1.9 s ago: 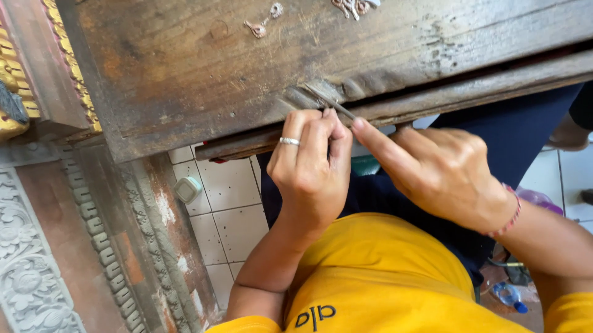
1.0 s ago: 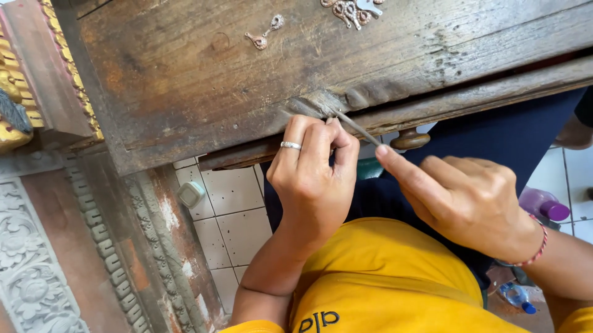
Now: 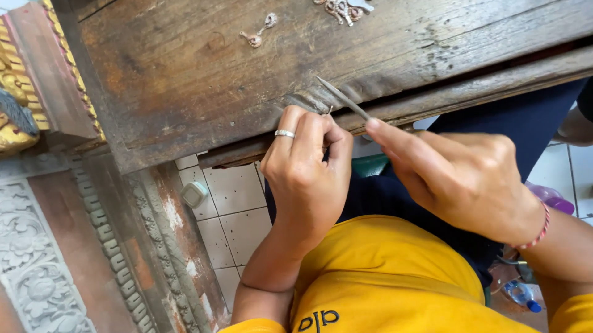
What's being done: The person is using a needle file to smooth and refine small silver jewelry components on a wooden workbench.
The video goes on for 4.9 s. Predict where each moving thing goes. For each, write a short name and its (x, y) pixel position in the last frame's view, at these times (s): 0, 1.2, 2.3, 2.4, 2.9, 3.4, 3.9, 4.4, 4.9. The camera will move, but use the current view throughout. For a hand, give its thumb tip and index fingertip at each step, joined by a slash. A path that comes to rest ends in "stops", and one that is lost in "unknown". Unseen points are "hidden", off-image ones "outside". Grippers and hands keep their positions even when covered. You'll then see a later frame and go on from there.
needle file with wooden handle: (365, 117) outside outside outside outside outside outside stops
small teardrop silver pendant: (329, 111) (276, 39) (269, 22) (269, 23) (269, 26) (262, 34) (258, 34) (252, 31) (251, 25)
left hand: (311, 125)/(324, 146) (276, 40)/(286, 30) (246, 51)/outside (243, 53)/(272, 1) (240, 50)/(274, 6) (235, 24)/(275, 17) (240, 18)/(273, 13) (224, 20)/(255, 3) (259, 31)/(246, 5)
right hand: (392, 146)/(373, 124) outside outside outside outside outside outside outside outside

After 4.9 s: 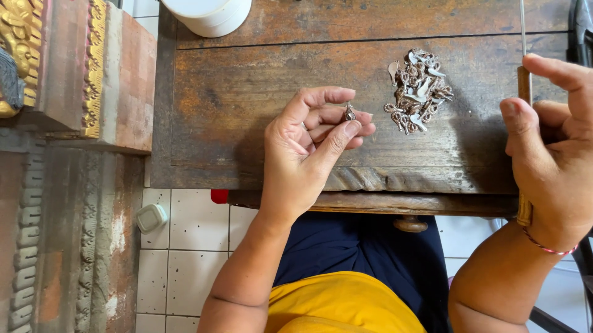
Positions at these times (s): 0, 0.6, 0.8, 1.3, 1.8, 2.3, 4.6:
needle file with wooden handle: (524, 85) (526, 86) (526, 87) (525, 87) (525, 86) (524, 86) (543, 217)
small teardrop silver pendant: (349, 115) (348, 115) (348, 115) (351, 119) (346, 111) (346, 113) (335, 134)
left hand: (356, 122)/(350, 101) (349, 121)/(356, 99) (352, 122)/(360, 102) (357, 124)/(363, 104) (357, 123)/(355, 99) (360, 130)/(353, 95) (331, 129)/(336, 108)
right hand: (510, 97)/(530, 66) (512, 96)/(528, 61) (513, 97)/(529, 64) (513, 97)/(528, 65) (512, 98)/(528, 61) (512, 97)/(528, 62) (533, 122)/(538, 162)

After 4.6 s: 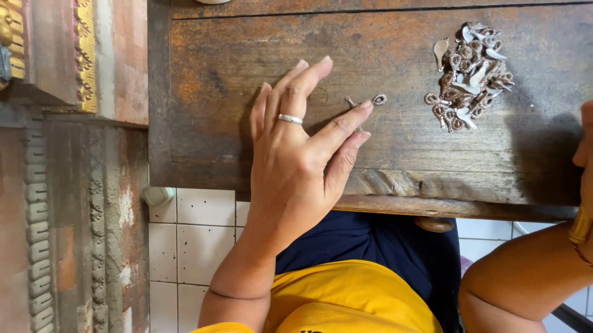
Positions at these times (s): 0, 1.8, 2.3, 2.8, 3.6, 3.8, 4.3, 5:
needle file with wooden handle: (583, 220) outside (591, 169) (583, 222) outside outside outside outside
small teardrop silver pendant: (359, 130) (367, 136) (367, 136) (372, 114) (388, 104) (391, 101) (403, 93) (403, 93)
small teardrop silver pendant: hidden (431, 99) (431, 99) (431, 99) (440, 99) (445, 92) (452, 0) (437, 15)
right hand: (588, 112)/(585, 158) (592, 100)/outside unknown

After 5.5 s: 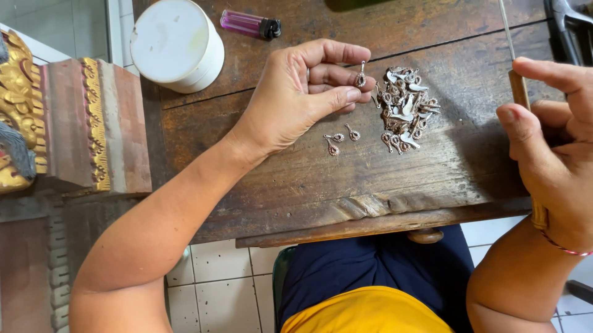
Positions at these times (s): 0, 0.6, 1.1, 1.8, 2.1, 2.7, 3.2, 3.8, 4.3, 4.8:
needle file with wooden handle: (519, 90) (520, 91) (520, 91) (521, 90) (529, 86) (525, 86) (520, 87) (543, 210) (418, 257) (421, 246)
small teardrop silver pendant: (360, 78) (361, 77) (362, 80) (355, 71) (354, 73) (353, 75) (356, 70) (376, 176) (392, 260) (380, 244)
left hand: (359, 92)/(367, 61) (364, 89)/(371, 63) (365, 99)/(370, 62) (366, 85)/(360, 70) (359, 81)/(354, 75) (352, 70)/(363, 58) (357, 78)/(365, 58) (333, 198)/(324, 209) (384, 265)/(389, 263) (382, 250)/(381, 250)
right hand: (506, 105)/(523, 64) (507, 104)/(522, 67) (508, 104)/(524, 66) (511, 101)/(527, 64) (521, 99)/(531, 64) (516, 97)/(531, 62) (509, 99)/(523, 64) (518, 106)/(532, 122) (394, 267)/(395, 249) (401, 249)/(398, 232)

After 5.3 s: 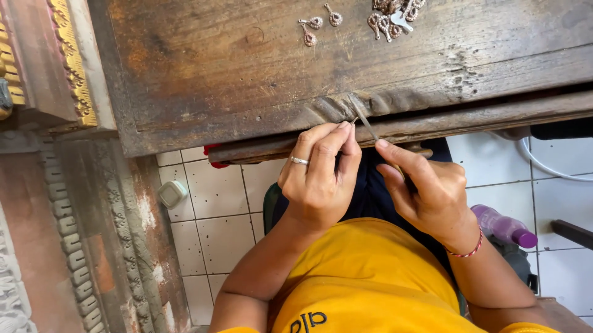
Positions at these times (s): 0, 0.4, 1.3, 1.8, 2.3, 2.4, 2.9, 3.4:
needle file with wooden handle: (379, 142) (390, 141) (375, 136) (368, 128) (406, 161) (407, 163) (365, 120) (378, 140)
left hand: (350, 128)/(347, 126) (349, 125)/(348, 125) (345, 125)/(351, 130) (343, 119)/(346, 140) (343, 124)/(352, 130) (344, 124)/(353, 130) (347, 120)/(355, 137) (348, 117)/(351, 144)
right hand: (384, 166)/(386, 144) (395, 164)/(399, 144) (392, 163)/(381, 147) (386, 153)/(375, 137) (411, 173)/(402, 151) (414, 175)/(402, 153) (390, 152)/(378, 132) (405, 160)/(383, 145)

